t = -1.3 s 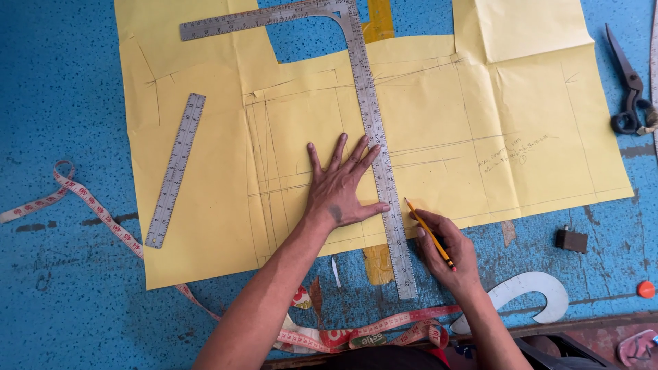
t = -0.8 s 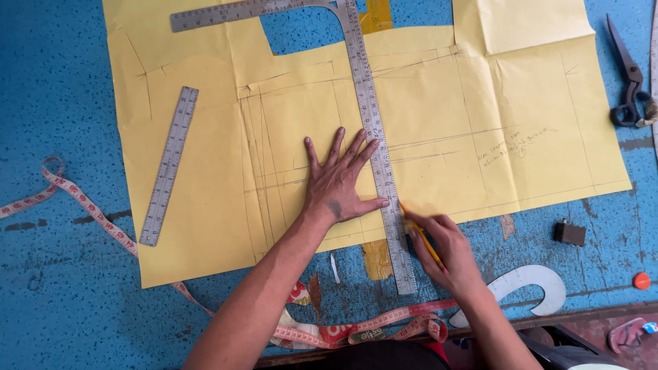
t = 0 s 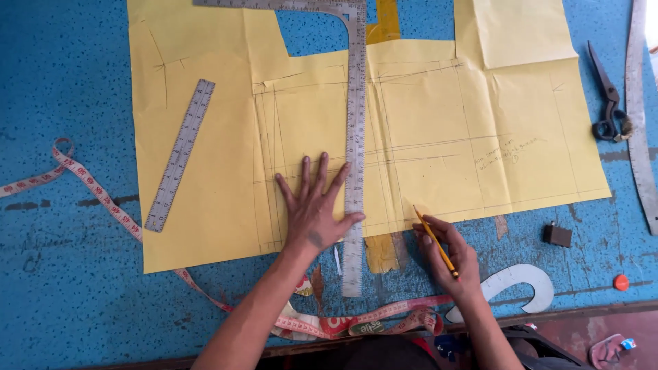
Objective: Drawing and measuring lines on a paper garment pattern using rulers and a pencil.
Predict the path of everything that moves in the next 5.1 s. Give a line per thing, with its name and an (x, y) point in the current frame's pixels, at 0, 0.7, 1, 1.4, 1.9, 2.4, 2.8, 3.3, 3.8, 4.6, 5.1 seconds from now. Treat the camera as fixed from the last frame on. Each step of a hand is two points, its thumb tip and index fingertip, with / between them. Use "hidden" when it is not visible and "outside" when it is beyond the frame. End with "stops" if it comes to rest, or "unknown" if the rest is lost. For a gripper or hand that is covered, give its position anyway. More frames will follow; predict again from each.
L-shaped metal square ruler: (357, 98) (344, 93) (344, 93) (347, 83) (332, 40) stops
short straight metal ruler: (180, 155) (183, 150) (187, 140) (307, 181) (307, 149) (436, 172) (455, 176) (470, 192) stops
yellow pencil: (436, 242) (436, 238) (477, 244) (501, 234) (541, 243) (530, 233) (535, 228) (534, 223) (529, 224) stops
left hand: (365, 213)/(346, 164) (186, 172)/(156, 158) (177, 172)/(168, 168) (336, 204)/(291, 173) (310, 174)/(293, 159) (400, 186)/(429, 175) (424, 184)/(454, 175) (441, 202)/(479, 186) (437, 203)/(477, 188) (439, 201)/(478, 186) (433, 202)/(476, 187)
right hand: (426, 240)/(420, 220) (425, 232)/(420, 220) (467, 235)/(462, 215) (491, 230)/(496, 205) (535, 235)/(534, 212) (527, 226)/(538, 210) (535, 218)/(540, 204) (531, 210)/(534, 203) (526, 211)/(531, 204) stops

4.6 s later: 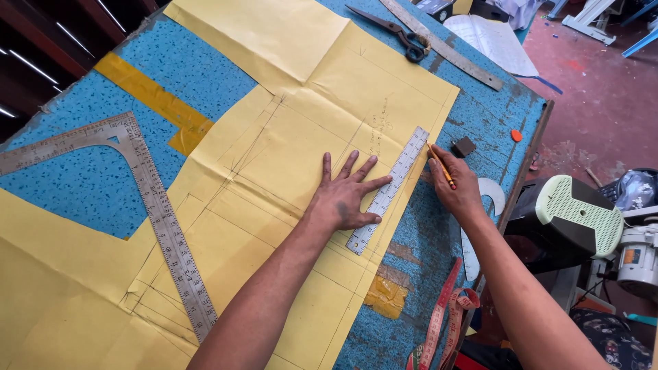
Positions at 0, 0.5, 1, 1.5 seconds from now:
yellow pencil: (441, 166) (440, 166) (434, 167) (395, 288)
right hand: (434, 160)/(432, 146) (430, 160)/(430, 146) (425, 163)/(428, 149) (385, 280)/(375, 258)

